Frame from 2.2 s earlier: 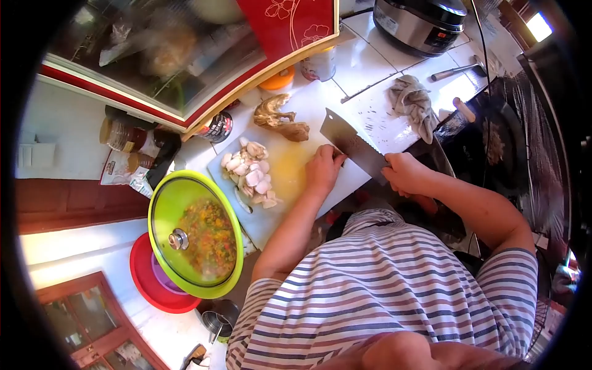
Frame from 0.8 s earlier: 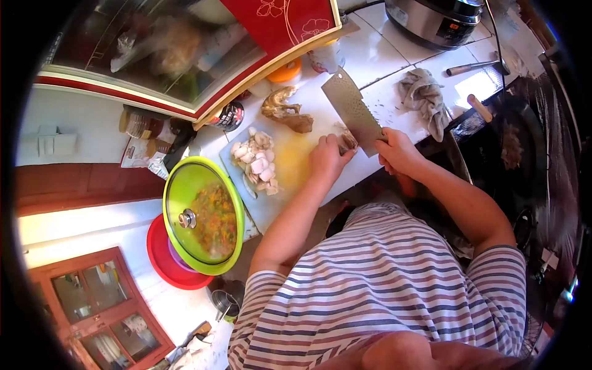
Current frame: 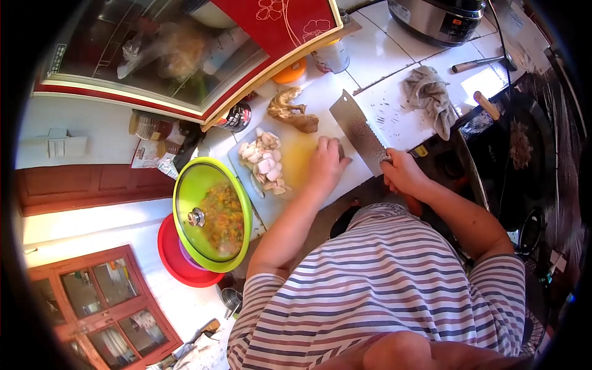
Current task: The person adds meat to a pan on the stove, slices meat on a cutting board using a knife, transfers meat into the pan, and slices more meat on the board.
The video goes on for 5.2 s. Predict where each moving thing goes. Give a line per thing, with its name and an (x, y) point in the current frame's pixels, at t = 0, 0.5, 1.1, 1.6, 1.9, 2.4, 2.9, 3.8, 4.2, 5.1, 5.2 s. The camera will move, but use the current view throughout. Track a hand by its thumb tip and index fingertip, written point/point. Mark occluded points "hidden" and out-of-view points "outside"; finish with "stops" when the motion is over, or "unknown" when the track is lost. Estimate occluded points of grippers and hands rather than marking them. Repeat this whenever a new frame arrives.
steel cleaver with wooden handle: (359, 132) (362, 142) (360, 150) (347, 126) (358, 155) (366, 159) (358, 147) (335, 120) (357, 157) stops
right hand: (383, 163)/(382, 167) (382, 175)/(386, 176) (379, 185)/(385, 183) (363, 158)/(366, 157) (380, 185)/(387, 186) (384, 194)/(390, 194) (376, 181)/(381, 180) (357, 158)/(362, 157) (378, 187)/(385, 187) stops

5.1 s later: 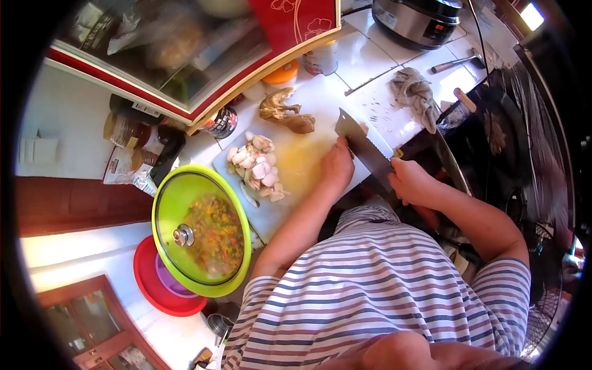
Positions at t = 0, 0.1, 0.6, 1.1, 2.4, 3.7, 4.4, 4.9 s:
steel cleaver with wooden handle: (364, 149) (364, 150) (337, 120) (363, 150) (365, 157) (343, 122) (347, 136) (357, 145)
small chunk of cooked meat: (351, 148) (351, 148) (353, 142) (354, 143) (356, 137) (354, 140) (356, 137) (357, 135)
right hand: (391, 177)/(397, 179) (390, 179)/(394, 180) (358, 152)/(362, 151) (387, 178)/(394, 178) (390, 189)/(395, 186) (363, 152)/(367, 150) (369, 172)/(374, 170) (383, 179)/(388, 177)

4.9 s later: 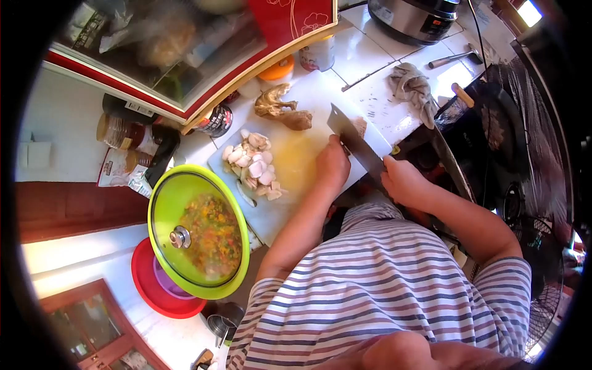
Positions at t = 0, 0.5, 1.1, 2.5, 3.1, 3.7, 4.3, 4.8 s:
steel cleaver with wooden handle: (356, 142) (344, 135) (357, 144) (358, 144) (336, 107) (356, 141) (327, 104) (364, 143)
small chunk of cooked meat: (355, 131) (353, 133) (357, 131) (358, 129) (348, 143) (356, 130) stops
right hand: (383, 175)/(388, 174) (367, 174)/(372, 171) (382, 174)/(387, 175) (382, 172)/(387, 176) (359, 135)/(361, 139) (379, 173)/(386, 175) (348, 138)/(349, 138) (387, 171)/(392, 173)

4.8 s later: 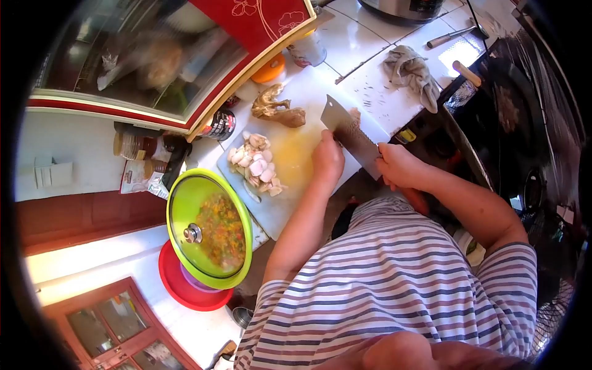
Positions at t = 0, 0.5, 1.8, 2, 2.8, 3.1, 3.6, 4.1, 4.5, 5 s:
steel cleaver with wooden handle: (352, 135) (358, 139) (342, 128) (334, 124) (317, 110) (321, 112) (309, 97) (383, 104) (364, 129) (378, 120)
small chunk of cooked meat: (352, 119) hidden (351, 123) (349, 124) (353, 122) (356, 120) (353, 124) (350, 128) (346, 131) (350, 112)
left hand: (336, 142)/(332, 139) (336, 142)/(331, 140) (334, 142)/(332, 136) (334, 141)/(331, 135) (327, 139)/(323, 133) (322, 130)/(315, 125) (324, 130)/(322, 126) (329, 128)/(325, 121) (361, 126)/(337, 104) (377, 108)/(367, 88)
right hand: (378, 162)/(384, 164) (388, 165)/(385, 167) (366, 156)/(374, 163) (360, 150)/(367, 153) (342, 138)/(353, 144) (346, 135)/(356, 141) (329, 124)/(341, 128) (399, 129)/(397, 130) (380, 153)/(379, 156) (381, 153)/(377, 153)

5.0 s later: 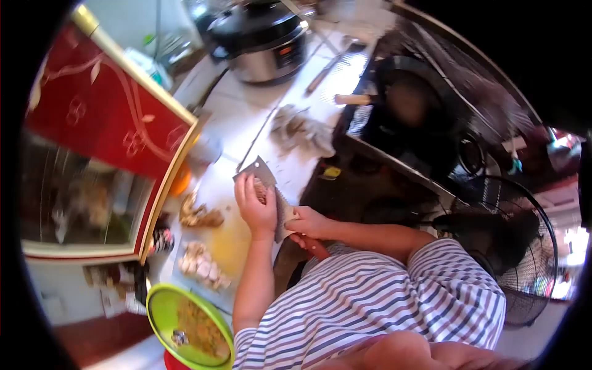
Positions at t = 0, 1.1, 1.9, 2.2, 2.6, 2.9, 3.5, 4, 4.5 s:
steel cleaver with wooden handle: (273, 199) (447, 125) (278, 184) (284, 173) (297, 181) (287, 173) (260, 186) stops
small chunk of cooked meat: (260, 190) (406, 102) stops
large curved piece of cooked meat: (198, 215) (198, 215) (198, 215) (198, 215) (198, 215) (198, 215) (198, 215) (205, 205) (230, 228)
left hand: (270, 188)/(254, 175) (442, 66)/(438, 66) (227, 214)/(227, 211) (232, 194)/(233, 192) (407, 49)/(407, 45) (376, 32)/(383, 26) (188, 225)/(186, 209) (200, 215)/(194, 197) (218, 231)/(220, 220)
right hand: (286, 226)/(285, 226) (436, 141)/(437, 139) (298, 215)/(293, 212) (306, 205)/(302, 201) (312, 196)/(306, 194) (305, 188)/(296, 186) (288, 195)/(282, 194) stops

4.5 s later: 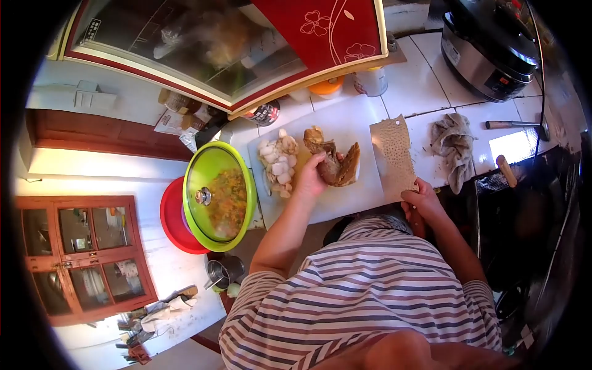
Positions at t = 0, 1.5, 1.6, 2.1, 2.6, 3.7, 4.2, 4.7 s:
steel cleaver with wooden handle: (394, 159) (385, 154) (374, 153) (370, 155) (350, 129) (339, 137) (362, 155) (337, 132)
large curved piece of cooked meat: (334, 162) (346, 156) (346, 155) (336, 158) (338, 154) (329, 170) stops
left hand: (324, 157)/(332, 148) (357, 167)/(353, 144) (358, 163)/(353, 143) (355, 154)/(353, 144) (353, 145)/(349, 142) (353, 152)/(352, 144) (358, 143)/(358, 135) (358, 148)/(357, 133)
right hand: (403, 194)/(402, 188) (405, 190)/(407, 187) (402, 191)/(403, 185) (401, 193)/(399, 185) (377, 162)/(379, 159) (371, 169)/(371, 164) (401, 193)/(399, 184) (366, 164)/(366, 157)

